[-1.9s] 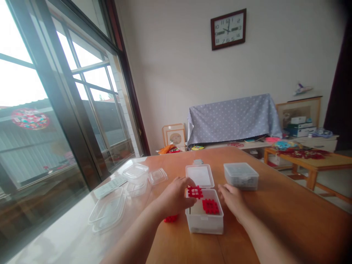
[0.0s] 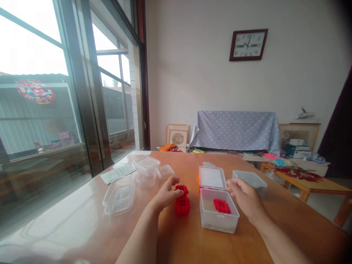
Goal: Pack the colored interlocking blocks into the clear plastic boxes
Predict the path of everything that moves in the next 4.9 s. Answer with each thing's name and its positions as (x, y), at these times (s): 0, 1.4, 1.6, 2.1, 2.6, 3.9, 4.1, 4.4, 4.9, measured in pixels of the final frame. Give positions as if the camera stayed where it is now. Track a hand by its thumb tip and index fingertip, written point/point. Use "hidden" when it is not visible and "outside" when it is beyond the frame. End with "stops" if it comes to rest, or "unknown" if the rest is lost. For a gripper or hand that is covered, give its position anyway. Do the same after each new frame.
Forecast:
red interlocking square block: (181, 189) (214, 189) (221, 195) (219, 204) stops
red interlocking square block: hidden hidden hidden (183, 190) (183, 190) (185, 181) (198, 183) (212, 194) (210, 199)
left hand: (181, 193)/(180, 183) (185, 185)/(183, 177) (186, 187)/(185, 180) (181, 183)/(181, 181) (175, 184)/(177, 182) (174, 185)/(175, 183) (175, 185)/(176, 183) stops
right hand: (229, 181)/(228, 188) (219, 198)/(207, 187) (228, 205)/(216, 193) (224, 201)/(220, 206) (213, 194)/(210, 195) (190, 187)/(184, 181) (204, 188)/(197, 182) (223, 200)/(215, 194) (219, 204)/(213, 201)

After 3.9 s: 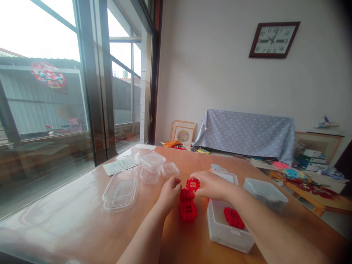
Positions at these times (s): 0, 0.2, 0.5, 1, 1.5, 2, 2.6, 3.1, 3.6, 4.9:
red interlocking square block: (193, 184) (208, 188) (225, 204) (222, 208) (221, 212) stops
right hand: (200, 192)/(192, 184) (217, 196)/(208, 188) (239, 213)/(229, 205) (233, 216)/(226, 212) (233, 204)/(224, 202) (229, 204)/(222, 203) (227, 204)/(221, 204) (224, 209)/(221, 208) (220, 219)/(220, 201) (226, 219)/(223, 214)

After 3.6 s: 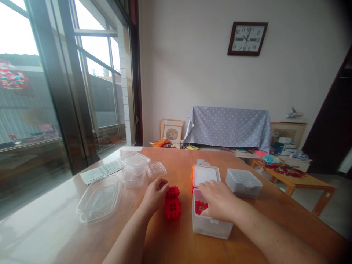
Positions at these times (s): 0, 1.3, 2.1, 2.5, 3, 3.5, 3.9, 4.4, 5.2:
red interlocking square block: (173, 191) (173, 191) (173, 191) (173, 191) (173, 191) (173, 191) (173, 188) (170, 186) (164, 183)
left hand: (169, 185)/(168, 186) (168, 185)/(168, 186) (167, 186)/(167, 185) (167, 186)/(168, 185) (168, 186)/(168, 185) (168, 185)/(168, 186) (168, 186)/(168, 186) (170, 187)/(169, 186) (159, 183)/(162, 182)
right hand: (202, 213)/(202, 195) (207, 212)/(205, 207) (213, 203)/(211, 201) (216, 213)/(208, 211) (217, 204)/(210, 204) (214, 208)/(212, 210) (209, 212)/(210, 209) (207, 197)/(205, 195) (211, 182)/(207, 183)

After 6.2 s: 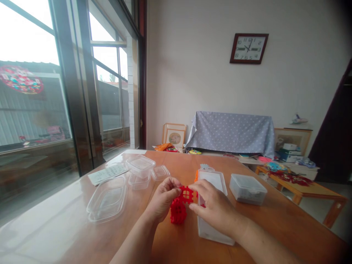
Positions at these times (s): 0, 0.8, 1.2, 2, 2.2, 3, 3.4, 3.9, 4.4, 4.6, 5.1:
red interlocking square block: (187, 194) (210, 205) (208, 210) (207, 210) (207, 210) (207, 210) (207, 210) (207, 210) hidden hidden hidden
red interlocking square block: hidden hidden hidden (179, 208) (179, 208) (180, 209) (178, 207) (191, 196) (210, 206) (210, 207) (211, 209)
left hand: (181, 191)/(179, 186) (177, 183)/(177, 183) (177, 184)/(176, 186) (175, 189)/(175, 187) (176, 187)/(175, 186) (178, 223)/(182, 203) (174, 218)/(179, 204) (187, 202)/(189, 192) (209, 211)/(212, 206) (209, 212)/(213, 209) (184, 194)/(189, 192)
right hand: (194, 205)/(188, 191) (214, 211)/(207, 203) (213, 204)/(207, 206) (229, 184)/(224, 185) (243, 182)/(237, 188) (233, 189)/(230, 197) (233, 190)/(231, 198) (233, 189)/(232, 198) (236, 187)/(235, 197) stops

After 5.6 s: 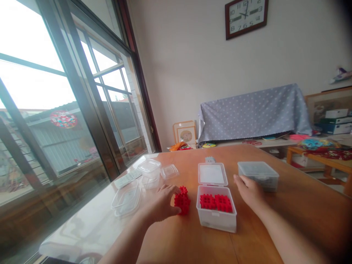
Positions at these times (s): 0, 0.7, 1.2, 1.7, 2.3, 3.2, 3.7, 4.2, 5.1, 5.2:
red interlocking square block: (181, 200) (198, 188) (208, 197) (208, 199) (208, 199) (208, 199) hidden hidden hidden hidden
red interlocking square block: hidden hidden hidden hidden (182, 202) (203, 186) (220, 198) (223, 199) stops
left hand: (177, 211)/(180, 197) (193, 195)/(195, 186) (203, 200)/(208, 195) (205, 199)/(210, 204) (177, 194)/(178, 184) (198, 191)/(199, 183) (220, 203)/(222, 197) (217, 197)/(221, 200) (178, 210)/(179, 197) (176, 208)/(178, 196)

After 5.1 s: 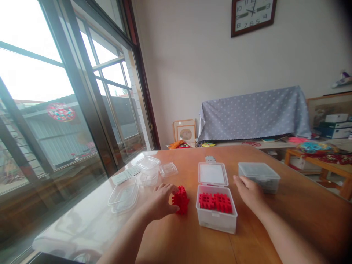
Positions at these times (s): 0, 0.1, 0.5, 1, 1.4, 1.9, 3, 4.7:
red interlocking square block: (179, 199) (178, 199) (194, 190) (207, 197) stops
left hand: (176, 210)/(178, 196) (175, 207)/(177, 195) (190, 198)/(193, 188) (202, 200)/(208, 195) (203, 196)/(208, 200) (175, 189)/(179, 184) (175, 194)/(176, 187) (182, 205)/(185, 199)

